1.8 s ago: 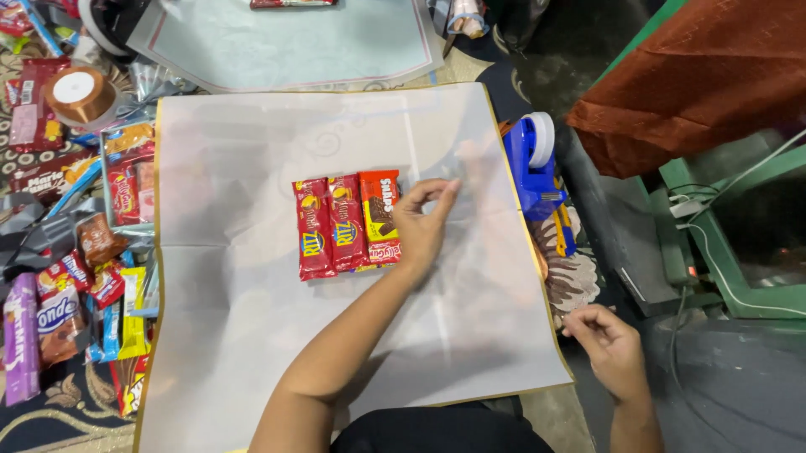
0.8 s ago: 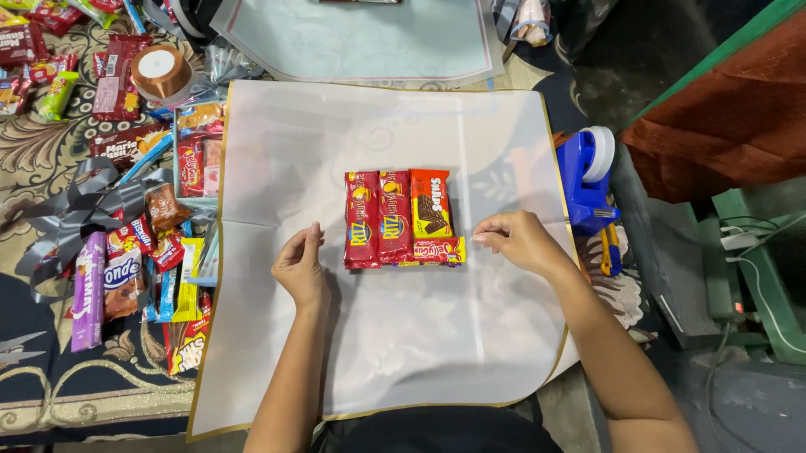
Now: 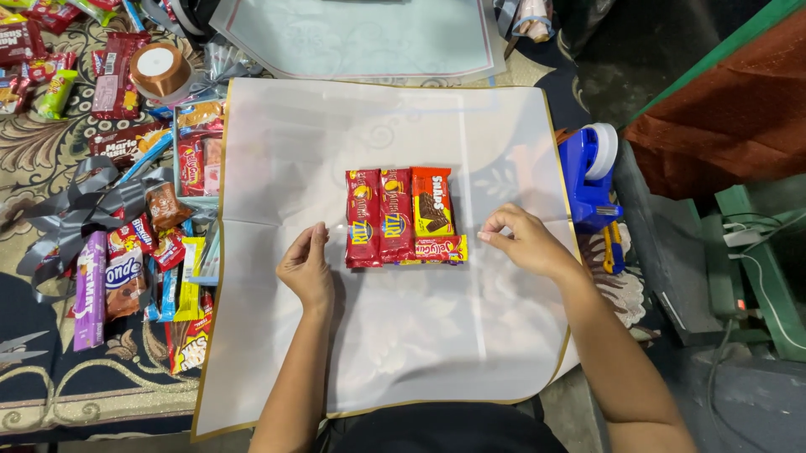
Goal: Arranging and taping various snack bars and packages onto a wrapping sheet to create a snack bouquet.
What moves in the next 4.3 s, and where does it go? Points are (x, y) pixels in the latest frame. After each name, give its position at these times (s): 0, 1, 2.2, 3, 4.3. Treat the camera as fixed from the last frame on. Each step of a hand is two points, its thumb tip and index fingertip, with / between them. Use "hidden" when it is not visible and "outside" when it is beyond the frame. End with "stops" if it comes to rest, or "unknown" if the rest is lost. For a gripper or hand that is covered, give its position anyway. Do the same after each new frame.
left hand: (324, 224)/(319, 226) (329, 237)/(326, 241) (338, 241)/(335, 245) (341, 241)/(338, 246) (349, 240)/(348, 245)
right hand: (486, 237)/(486, 236) (489, 244)/(486, 243) (472, 244)/(473, 241) (460, 251)/(462, 245) (461, 250)/(461, 248)

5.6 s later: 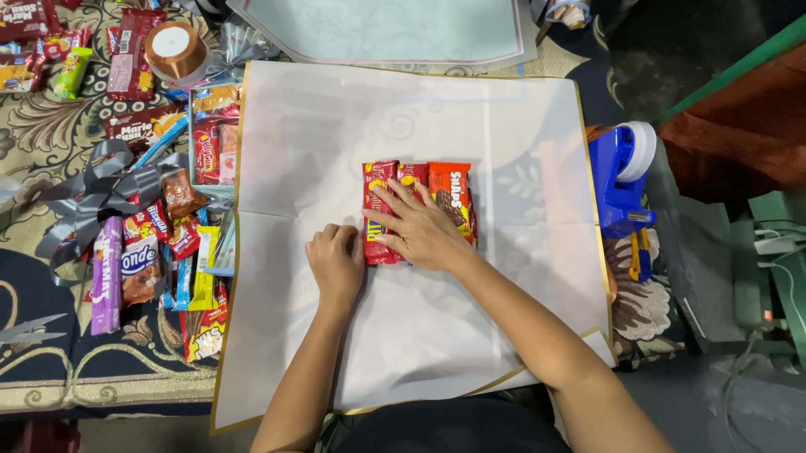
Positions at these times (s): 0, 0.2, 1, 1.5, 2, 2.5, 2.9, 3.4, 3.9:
left hand: (358, 237)/(355, 236) (349, 238)/(345, 243) (355, 253)/(354, 235) (355, 248)/(356, 244) (358, 249)/(363, 240) (350, 268)/(357, 251) (351, 229)/(348, 211) (419, 205)/(418, 175) (421, 204)/(417, 175)
right hand: (377, 240)/(363, 215) (378, 238)/(364, 213) (379, 239)/(364, 215) (378, 238)/(362, 214) (379, 237)/(364, 214) (381, 238)/(364, 215) (393, 211)/(374, 191) (427, 204)/(431, 175) (429, 202)/(430, 173)

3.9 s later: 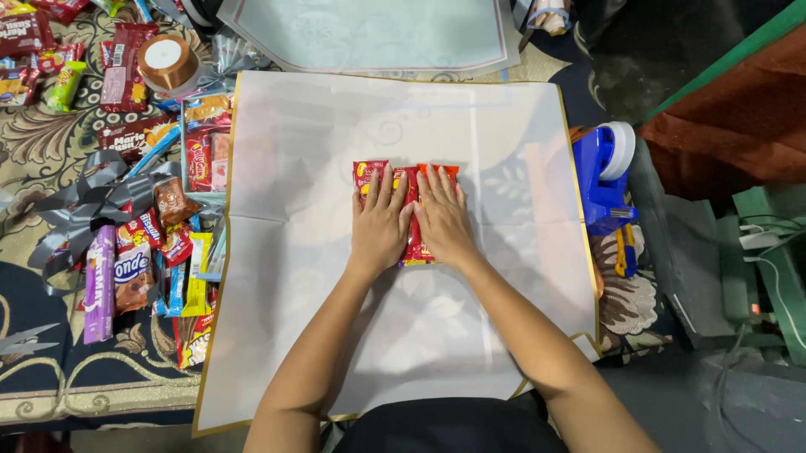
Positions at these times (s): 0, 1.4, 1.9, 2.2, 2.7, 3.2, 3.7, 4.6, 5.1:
translucent white wrapping sheet with gold border: (401, 239) (401, 239) (401, 239) (401, 239) (401, 239) (401, 238) (403, 233) (403, 222) (404, 221)
left hand: (410, 206)/(406, 178) (406, 187)/(393, 168) (444, 216)/(435, 184) (439, 216)/(435, 184) (368, 273)/(344, 228) (401, 377)/(407, 340) (364, 401)/(346, 341) (413, 343)/(397, 297) (316, 279)/(293, 272)
right hand: (417, 204)/(419, 176) (411, 210)/(416, 182) (444, 215)/(447, 187) (436, 229)/(441, 198) (483, 352)/(475, 292) (516, 430)/(482, 380) (506, 338)/(505, 327) (456, 322)/(458, 305) (490, 305)/(501, 292)

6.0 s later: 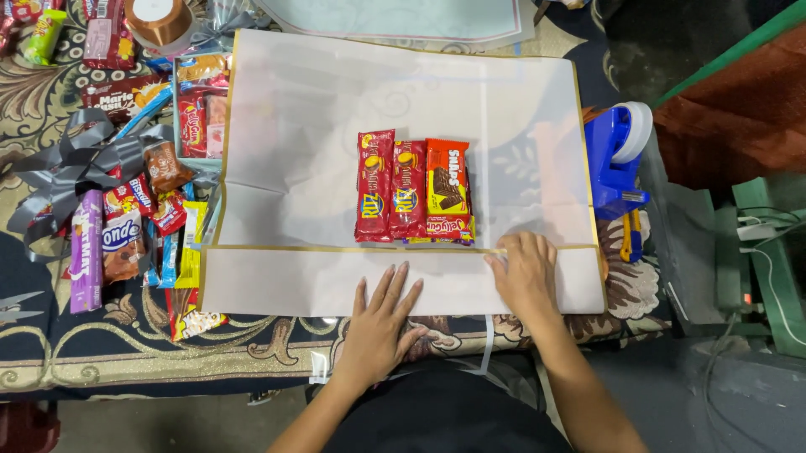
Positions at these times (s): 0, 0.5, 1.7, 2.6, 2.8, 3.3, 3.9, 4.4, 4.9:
left hand: (427, 328)/(422, 281) (349, 284)/(332, 244) (348, 279)/(325, 235) (351, 281)/(325, 236) (351, 281)/(324, 235) (382, 319)/(389, 290) (402, 304)/(411, 290) (327, 293)/(337, 287) (252, 293)/(264, 279)
right hand: (488, 259)/(500, 248) (458, 298)/(471, 259) (497, 258)/(520, 267) (396, 335)/(389, 285) (430, 310)/(423, 270) (432, 328)/(428, 271) (434, 322)/(428, 273) (445, 304)/(460, 300) (454, 298)/(469, 304)

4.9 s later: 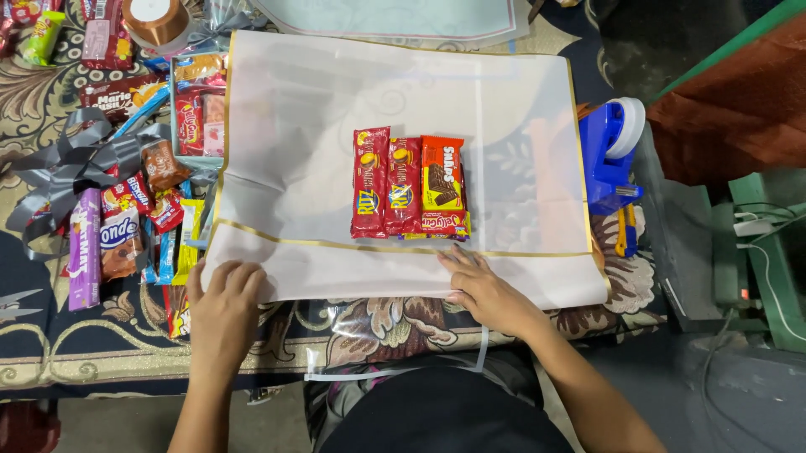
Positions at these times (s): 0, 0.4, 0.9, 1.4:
left hand: (247, 292)/(259, 277) (224, 251)/(201, 254) (248, 233)/(220, 218) (217, 216)/(213, 210)

